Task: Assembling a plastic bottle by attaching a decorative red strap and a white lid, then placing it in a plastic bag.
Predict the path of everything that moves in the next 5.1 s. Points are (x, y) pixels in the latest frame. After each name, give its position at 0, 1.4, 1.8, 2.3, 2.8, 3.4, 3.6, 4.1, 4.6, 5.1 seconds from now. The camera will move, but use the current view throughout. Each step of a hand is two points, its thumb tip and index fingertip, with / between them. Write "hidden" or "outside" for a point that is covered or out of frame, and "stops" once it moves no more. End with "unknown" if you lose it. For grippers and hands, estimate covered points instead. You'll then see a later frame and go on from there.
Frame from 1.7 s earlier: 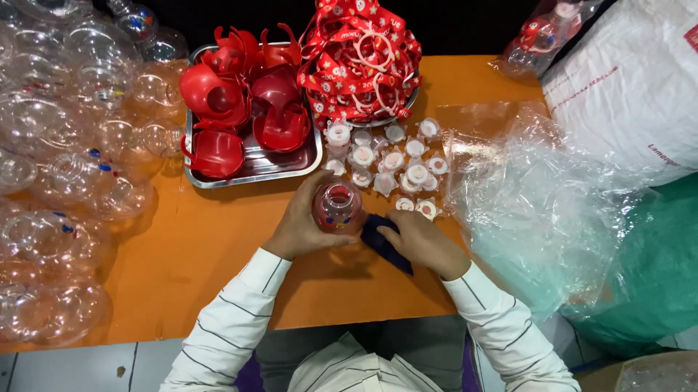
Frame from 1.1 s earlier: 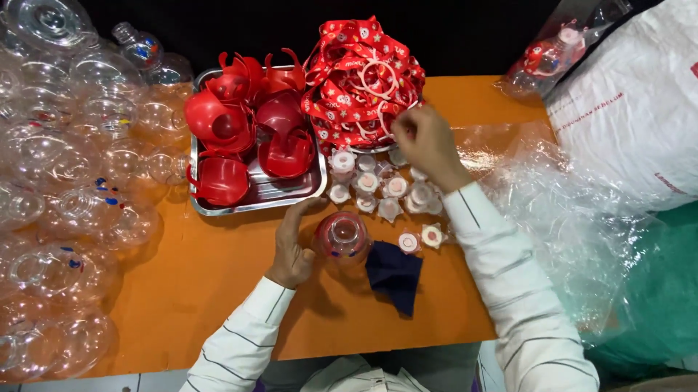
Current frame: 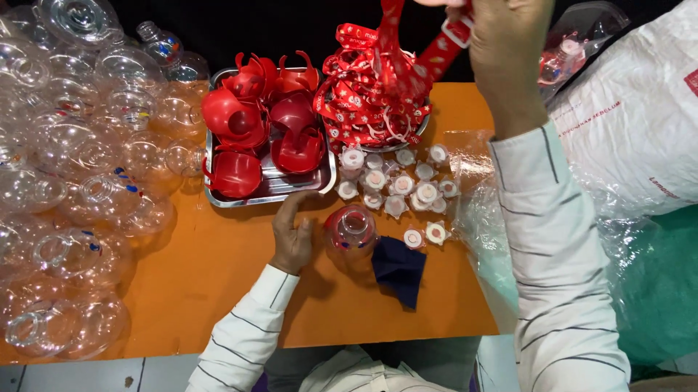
red printed strap with pink ring: (414, 54) (370, 313) (331, 273) (346, 284) (338, 292) (329, 294) (339, 298) (350, 304) (358, 309) (371, 314)
left hand: (306, 218)/(314, 194) (301, 266)/(305, 279) (209, 275)/(208, 255) (254, 285)/(257, 275) (370, 322)/(371, 304) (340, 311)/(339, 275) (337, 311)/(340, 276) (354, 312)/(353, 283) (356, 318)/(356, 290) (353, 318)/(354, 290)
right hand: outside/(463, 0) (445, 258)/(438, 266) (432, 256)/(426, 260) (418, 249)/(407, 239) (354, 300)/(340, 276) (349, 318)/(352, 292) (365, 319)/(370, 316) (387, 309)/(399, 329) (380, 305)/(377, 313) (399, 315)/(407, 326)

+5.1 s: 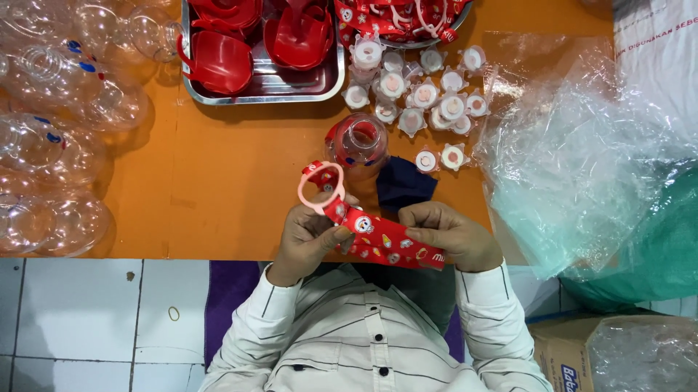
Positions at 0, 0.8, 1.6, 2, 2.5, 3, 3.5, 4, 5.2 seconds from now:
left hand: (349, 230)/(352, 200) (348, 275)/(346, 251) (346, 165)/(338, 173) (348, 143)/(345, 151) (348, 139)/(340, 149) (347, 144)/(340, 157) (346, 143)/(342, 160) (338, 134)/(340, 156) (329, 139)/(342, 148)
right hand: (402, 230)/(408, 242) (394, 208)/(382, 206) (386, 160)/(394, 164) (378, 135)/(385, 147) (381, 129)/(387, 140) (384, 124)/(393, 138) (389, 121)/(396, 137) (392, 125)/(399, 143) (387, 146)/(390, 155)

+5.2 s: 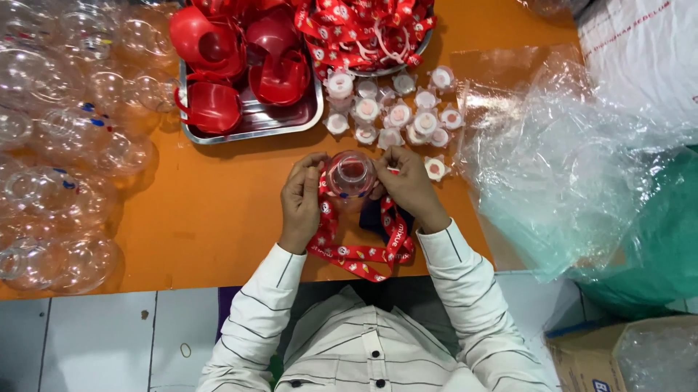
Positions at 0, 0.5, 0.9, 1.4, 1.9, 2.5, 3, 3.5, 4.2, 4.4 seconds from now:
left hand: (313, 168)/(328, 175) (315, 169)/(322, 180) (326, 185)/(320, 162) (324, 183)/(329, 193) (323, 179)/(330, 201) (319, 161)/(322, 169) (317, 171)/(315, 177) (363, 215)/(332, 138) (366, 202)/(323, 134) (361, 204)/(315, 134)
right hand: (368, 169)/(372, 177) (375, 166)/(378, 176) (370, 166)/(374, 174) (342, 211)/(343, 152) (335, 202)/(343, 146) (335, 204)/(335, 142) (368, 206)/(375, 131) (378, 189)/(373, 165) (380, 161)/(379, 158) (389, 176)/(390, 158)

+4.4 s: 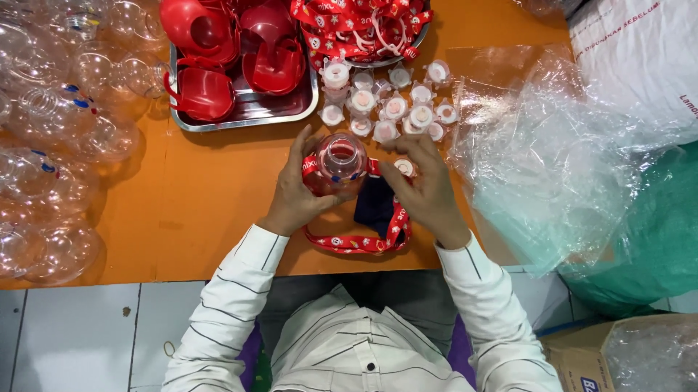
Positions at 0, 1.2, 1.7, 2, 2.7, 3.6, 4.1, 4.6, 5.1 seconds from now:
red printed strap with pink ring: (359, 237) (344, 223) (335, 194) (339, 190) (337, 190) (343, 199) stops
white crown-shaped lid: (404, 168) hidden hidden hidden hidden hidden (408, 134) (380, 134) (411, 153)
left hand: (354, 198)/(309, 126) (274, 167)/(276, 143) (253, 175)/(249, 146) (258, 175)/(248, 143) (248, 166)/(245, 148) (370, 188)/(355, 126) (360, 179)/(352, 131) (361, 189)/(352, 138) (356, 180)/(342, 131)
right hand: (383, 169)/(384, 151) (399, 165)/(387, 136) (407, 168)/(414, 145) (413, 165)/(429, 135) (430, 163)/(436, 142) (408, 183)/(397, 160) (415, 138)/(410, 117) (366, 153)/(366, 117) (402, 165)/(412, 134)

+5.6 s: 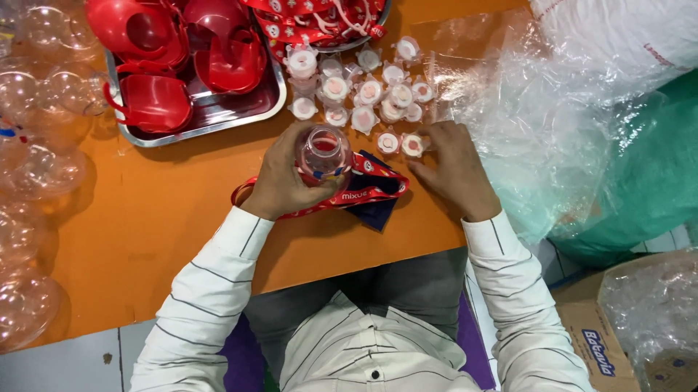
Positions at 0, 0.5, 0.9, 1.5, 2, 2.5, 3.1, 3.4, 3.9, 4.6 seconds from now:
white crown-shaped lid: (412, 145) (408, 138) (341, 144) (329, 147) (326, 147) (323, 148) (323, 148) (320, 146) (322, 148) (316, 140)
right hand: (409, 166)/(416, 134) (408, 152)/(408, 130) (341, 164)/(324, 113) (312, 171)/(341, 134) (319, 175)/(309, 131) (325, 168)/(299, 126) (316, 165)/(318, 129) (310, 161)/(309, 108) (309, 171)/(323, 130) (309, 162)/(319, 91)

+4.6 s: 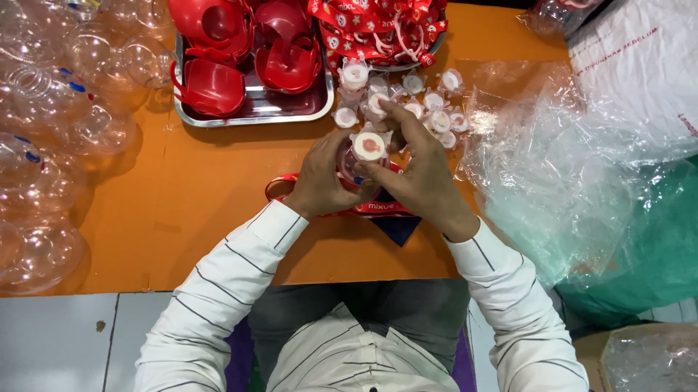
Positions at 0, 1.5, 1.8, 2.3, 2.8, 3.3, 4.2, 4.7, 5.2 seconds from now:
clear plastic bottle with red sleeve: (357, 163) (363, 179) (373, 176) (369, 151) (356, 155) stops
red printed strap with pink ring: (360, 206) (393, 214) (390, 224) (373, 217) (356, 217) (336, 206) stops
white crown-shaped lid: (369, 146) (370, 238) (367, 242) hidden hidden hidden hidden hidden hidden
clear plastic bag: hidden hidden hidden hidden hidden hidden (587, 202) outside (563, 267)
left hand: (375, 184)/(361, 136) (376, 206)/(374, 171) (359, 206)/(360, 146) (367, 199)/(336, 115) (369, 198)/(325, 123) (359, 208)/(311, 138) (438, 274)/(442, 260) (440, 274)/(445, 264) (477, 259)/(486, 227)
right hand: (356, 165)/(380, 102) (404, 175)/(383, 188) (382, 188)/(378, 160) (365, 194)/(401, 111) (359, 204)/(389, 118) (429, 177)/(453, 142) (633, 215)/(669, 211) outside (599, 293)/(655, 262)

